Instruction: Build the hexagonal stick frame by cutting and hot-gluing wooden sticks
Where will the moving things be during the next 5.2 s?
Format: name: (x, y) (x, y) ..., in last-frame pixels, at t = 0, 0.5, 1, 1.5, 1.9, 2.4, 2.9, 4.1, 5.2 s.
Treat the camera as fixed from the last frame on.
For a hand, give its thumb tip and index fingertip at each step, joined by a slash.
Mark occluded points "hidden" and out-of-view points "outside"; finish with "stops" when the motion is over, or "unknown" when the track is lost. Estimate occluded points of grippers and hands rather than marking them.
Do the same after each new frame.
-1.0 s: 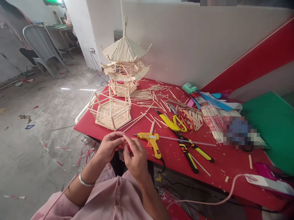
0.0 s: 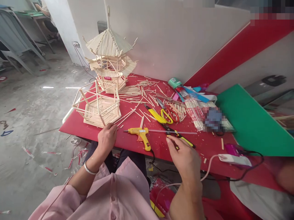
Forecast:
short wooden stick: (116, 125) (103, 120) (125, 128) (122, 128) (124, 127) (124, 126) (124, 127) (124, 126) hidden
medium wooden stick: hidden hidden hidden hidden hidden hidden hidden (125, 87) (135, 120)
left hand: (117, 127)/(118, 128) (111, 128)/(112, 131) (118, 129)/(121, 131) (119, 131)/(121, 129) (123, 128)/(126, 129) (123, 127)/(125, 129) (123, 128)/(125, 130) (123, 128)/(125, 130) (126, 128)/(126, 122)
right hand: (169, 139)/(168, 137) (173, 142)/(182, 136) (136, 129)/(132, 125) (133, 87)/(132, 91) (128, 84)/(127, 88) (128, 83)/(127, 88) (125, 85)/(127, 86) (123, 86)/(125, 86) (134, 118)/(141, 119)

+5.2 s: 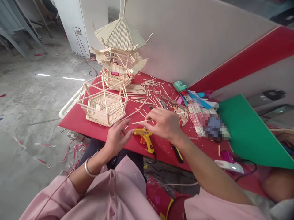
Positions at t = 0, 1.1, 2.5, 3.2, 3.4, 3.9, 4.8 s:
short wooden stick: hidden (125, 130) (127, 139) (125, 139) stops
medium wooden stick: (142, 122) (132, 148) (131, 139) (129, 139) stops
left hand: (132, 130)/(132, 123) (123, 133)/(125, 133) (132, 142)/(130, 138) stops
right hand: (141, 120)/(149, 121) (134, 150)/(135, 156) (132, 142)/(133, 149) stops

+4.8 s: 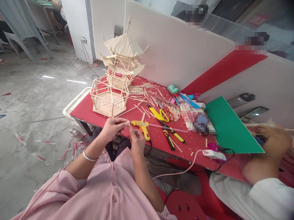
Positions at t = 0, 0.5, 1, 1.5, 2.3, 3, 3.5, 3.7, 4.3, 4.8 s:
short wooden stick: (127, 123) (116, 120) (94, 110) (93, 109) hidden hidden hidden hidden hidden hidden
medium wooden stick: (129, 125) (130, 125) (127, 126) (122, 124) (131, 119) (129, 124) hidden hidden hidden hidden
left hand: (132, 123)/(129, 123) (119, 119)/(117, 120) (94, 110)/(96, 109) (93, 110)/(95, 110) (119, 120)/(121, 121) (128, 126)/(126, 129) (129, 123)/(125, 127) (129, 123)/(126, 126) (130, 124)/(127, 126) (130, 124)/(129, 125)
right hand: (130, 126)/(131, 134) (131, 127)/(131, 136) (127, 128)/(128, 136) (123, 126)/(124, 132) (135, 118)/(134, 119) (131, 120)/(130, 121) (134, 122)/(131, 118) (144, 129)/(142, 126) (156, 132)/(154, 127) (168, 137)/(173, 125)

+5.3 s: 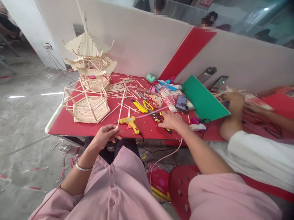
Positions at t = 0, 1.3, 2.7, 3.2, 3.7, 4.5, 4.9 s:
yellow and black snips: (158, 118) (152, 131) (122, 148) (121, 148) (119, 148) (120, 150) (130, 124)
long wooden stick: (121, 108) (132, 111) (130, 112) (132, 121) (132, 120) (114, 115) (127, 112)
left hand: (121, 129)/(118, 130) (135, 127)/(132, 129) (112, 128)/(114, 131) (112, 130)/(112, 135) (112, 131)/(113, 136) (116, 134)/(114, 136) (116, 130)/(116, 133)
right hand: (158, 125)/(163, 115) (146, 131)/(146, 128) (118, 157)/(119, 146) unknown

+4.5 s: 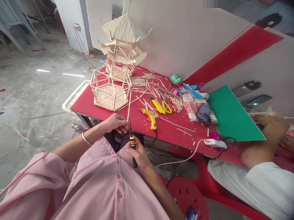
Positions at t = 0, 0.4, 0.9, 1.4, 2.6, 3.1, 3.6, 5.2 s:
yellow and black snips: (133, 141) (148, 119) (146, 112) (143, 113) (146, 120) (152, 122) (129, 138) (155, 117)
long wooden stick: (129, 107) (143, 107) (140, 111) (138, 114) (142, 112) (148, 120) (121, 132) (125, 122)
left hand: (131, 125)/(128, 127) (131, 121)/(130, 125) (131, 120)/(132, 122) (130, 121)/(132, 123) (137, 133)/(133, 134) (128, 121)/(125, 120) (133, 126)/(125, 136) (122, 123)/(124, 124)
right hand: (127, 148)/(129, 141) (138, 122)/(142, 118) (136, 113)/(141, 112) (134, 115)/(139, 114) (136, 124)/(140, 121) (141, 124)/(145, 122) (133, 135)/(132, 129) (146, 118)/(149, 111)

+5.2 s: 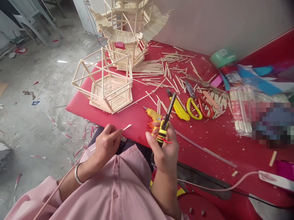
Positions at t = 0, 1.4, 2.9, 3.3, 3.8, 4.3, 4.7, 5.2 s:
yellow and black snips: (163, 133) (155, 129) (150, 125) (151, 125) (157, 141) (141, 155) (140, 155) (141, 151)
left hand: (118, 132)/(123, 131) (118, 134)/(124, 131) (117, 135)/(125, 130) (117, 134)/(125, 130) (118, 133)/(125, 129) (119, 135)/(128, 132) (117, 135)/(129, 130) (124, 133)/(128, 135)
right hand: (148, 132)/(156, 122) (144, 137)/(144, 127) (141, 130)/(141, 118) (141, 130)/(141, 119) (148, 155)/(145, 138) (136, 166)/(135, 141) (134, 166)/(131, 150) (134, 165)/(136, 155)

